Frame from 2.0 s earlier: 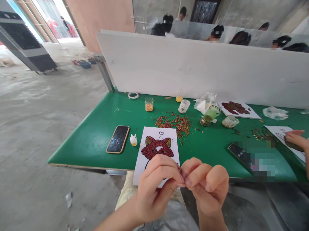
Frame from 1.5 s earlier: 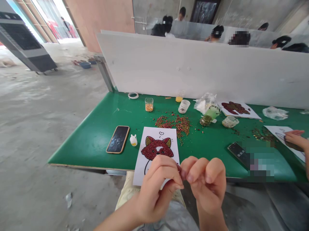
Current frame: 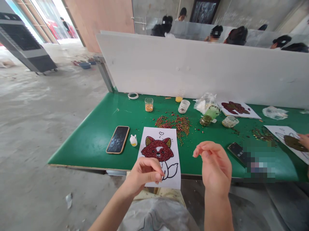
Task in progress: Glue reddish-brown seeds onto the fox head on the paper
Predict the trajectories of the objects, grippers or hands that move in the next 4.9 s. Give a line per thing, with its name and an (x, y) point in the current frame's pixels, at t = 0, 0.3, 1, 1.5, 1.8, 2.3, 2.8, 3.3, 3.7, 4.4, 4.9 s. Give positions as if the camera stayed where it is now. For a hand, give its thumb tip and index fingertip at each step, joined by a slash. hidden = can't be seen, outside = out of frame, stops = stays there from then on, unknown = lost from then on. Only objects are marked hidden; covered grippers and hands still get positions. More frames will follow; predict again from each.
reddish-brown seed: hidden hidden hidden hidden hidden hidden (175, 125) (157, 146) stops
left hand: (163, 176)/(159, 177) (151, 162)/(146, 164) (127, 160)/(130, 161) (128, 150)/(129, 151) (128, 152)/(130, 150) stops
right hand: (205, 152)/(203, 150) (208, 151)/(206, 149) (205, 147)/(204, 141) (195, 147)/(193, 145) (181, 132)/(181, 133) (177, 124)/(176, 126) (176, 124)/(176, 126) (159, 145)/(158, 147) stops

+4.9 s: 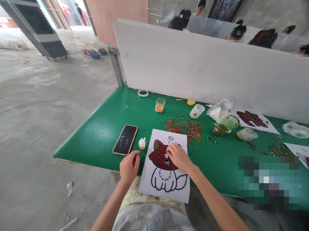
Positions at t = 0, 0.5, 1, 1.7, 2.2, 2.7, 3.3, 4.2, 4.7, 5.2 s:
reddish-brown seed: hidden hidden hidden (184, 131) (178, 135) (168, 153) (168, 152) (168, 152) (168, 152) hidden
right hand: (169, 152)/(167, 154) (168, 151)/(168, 154) (188, 131)/(188, 133) (184, 129)/(184, 132) (179, 135)/(178, 137) (168, 153)/(168, 156) (170, 151)/(169, 154) (170, 151)/(170, 154) (169, 152)/(170, 155) (176, 144)/(175, 146)

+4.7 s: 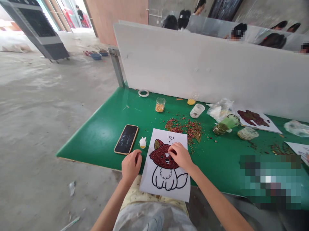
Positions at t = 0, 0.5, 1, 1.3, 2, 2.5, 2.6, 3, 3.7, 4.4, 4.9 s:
reddish-brown seed: hidden hidden hidden hidden (183, 127) (169, 153) (169, 153) (170, 150) (168, 152) hidden hidden
right hand: (170, 151)/(170, 154) (176, 143)/(175, 145) (185, 126)/(184, 127) (184, 126)/(183, 127) (183, 126)/(182, 128) (171, 152)/(168, 154) (170, 152)/(168, 154) (172, 150)/(170, 151) (171, 151)/(169, 153) (172, 149)/(171, 151) (183, 122)/(182, 122)

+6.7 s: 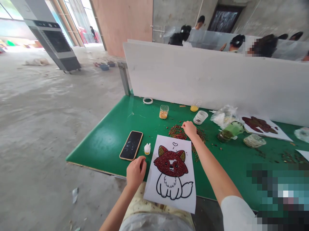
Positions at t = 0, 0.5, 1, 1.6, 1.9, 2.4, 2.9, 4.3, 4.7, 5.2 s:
reddish-brown seed: (182, 127) (177, 143) (175, 159) (175, 159) (176, 157) (175, 158) (175, 158) hidden hidden hidden
right hand: (182, 126)/(183, 128) (178, 142)/(178, 144) (176, 159)/(177, 161) (176, 158)/(176, 160) (178, 156)/(178, 158) (176, 157)/(176, 160) (177, 157)/(176, 159) (210, 147)/(204, 142) (206, 147)/(206, 141) (208, 148)/(207, 142)

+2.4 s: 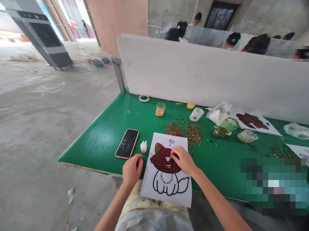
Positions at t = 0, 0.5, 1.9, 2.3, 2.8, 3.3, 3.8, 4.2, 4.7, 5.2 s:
reddish-brown seed: hidden hidden hidden hidden hidden hidden hidden hidden (179, 129) (173, 155)
right hand: (173, 155)/(172, 157) (173, 154)/(173, 156) (205, 143)/(199, 139) (202, 144)/(202, 138) (204, 145)/(203, 138) (203, 146)/(202, 142) (192, 134)/(186, 132) (181, 128)/(180, 130) (180, 128)/(179, 131) (174, 153)/(173, 156)

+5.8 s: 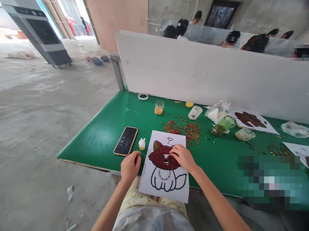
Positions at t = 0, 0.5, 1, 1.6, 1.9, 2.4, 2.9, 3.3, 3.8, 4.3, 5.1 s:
reddish-brown seed: hidden hidden hidden hidden hidden hidden hidden hidden hidden (183, 124) (166, 154)
right hand: (171, 153)/(169, 155) (167, 154)/(165, 156) (167, 154)/(164, 156) (167, 153)/(166, 156) (167, 153)/(166, 156) (166, 153)/(165, 156) (189, 125)/(186, 125) (185, 119)/(183, 119) (184, 120)/(183, 121) (185, 121)/(183, 121) (168, 154)/(167, 157)

